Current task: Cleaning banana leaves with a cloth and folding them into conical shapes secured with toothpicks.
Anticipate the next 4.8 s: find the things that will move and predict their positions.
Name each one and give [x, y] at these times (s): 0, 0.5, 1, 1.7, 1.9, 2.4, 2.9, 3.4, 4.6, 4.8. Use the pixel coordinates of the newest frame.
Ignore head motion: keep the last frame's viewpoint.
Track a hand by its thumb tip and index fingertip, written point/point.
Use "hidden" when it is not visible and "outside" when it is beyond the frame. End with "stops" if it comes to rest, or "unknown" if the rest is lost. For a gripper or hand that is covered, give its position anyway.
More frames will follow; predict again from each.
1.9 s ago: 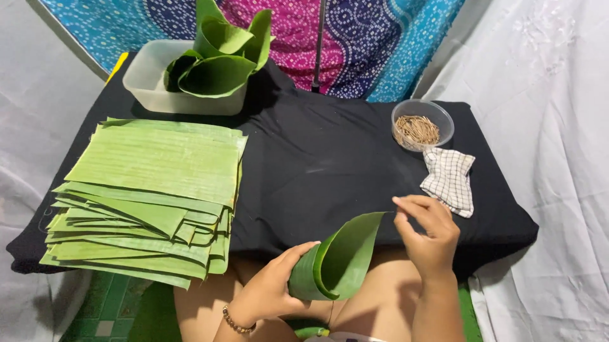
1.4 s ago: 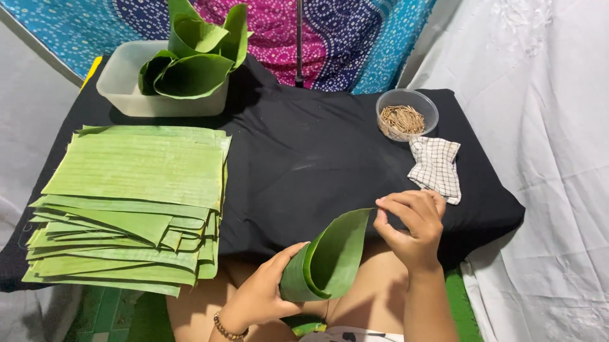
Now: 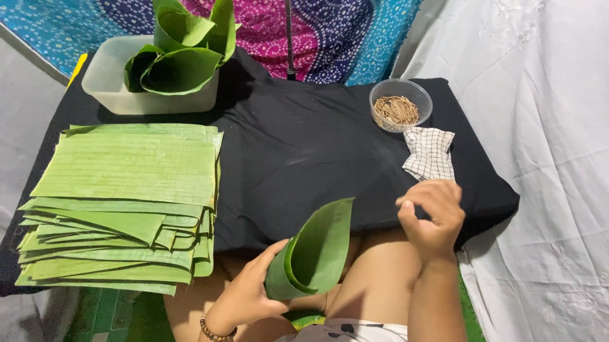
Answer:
rolled banana leaf cone: [309, 255] [282, 240] [292, 258] [270, 253] [248, 244] [138, 236] [23, 129] [93, 79] [96, 64] [96, 64]
light green banana leaf sheet: [128, 168] [128, 168] [128, 168] [128, 168] [128, 168] [128, 168] [128, 168] [128, 168] [139, 160] [161, 153]
left hand: [289, 304]/[293, 242] [299, 281]/[269, 231] [305, 284]/[272, 236] [282, 276]/[247, 254] [253, 262]/[235, 236] [221, 254]/[185, 210] [104, 153]/[102, 124] [140, 113]/[113, 87] [85, 194]/[43, 171] [112, 193]/[67, 189]
right hand: [404, 204]/[402, 208] [326, 256]/[309, 227] [320, 286]/[308, 253] [315, 228]/[292, 220] [299, 228]/[279, 213] [235, 231]/[222, 204] [177, 162]/[164, 134] [148, 98]/[150, 85] [221, 156]/[218, 139] [248, 144]/[242, 135]

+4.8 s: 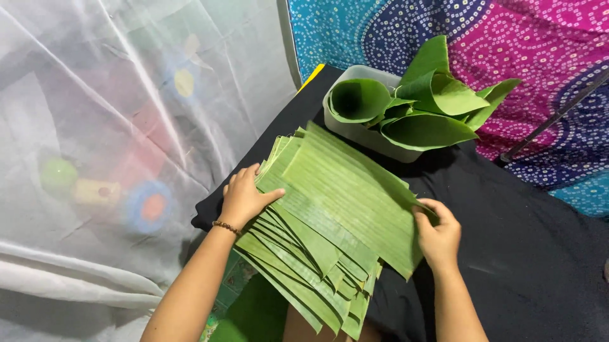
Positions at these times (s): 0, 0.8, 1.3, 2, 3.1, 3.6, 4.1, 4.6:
light green banana leaf sheet: [354, 195] [382, 234] [323, 192] [340, 194] [297, 177] stops
darker green banana leaf sheet: [312, 209] [305, 185] [225, 151] [184, 169] [494, 305] [500, 312] stops
white checkered cloth: outside outside outside outside outside outside [556, 306] [556, 268]
left hand: [285, 192]/[257, 168] [264, 187]/[261, 174] [151, 180]/[147, 167] [109, 224]/[93, 215] [420, 327]/[426, 316] [437, 315]/[436, 275] [434, 307]/[428, 269] [428, 295]/[422, 264]
right hand: [416, 213]/[416, 202] [441, 256]/[442, 247] [386, 209]/[394, 199] [388, 217]/[389, 202] outside outside [465, 292]/[465, 278] [493, 263]/[498, 249]

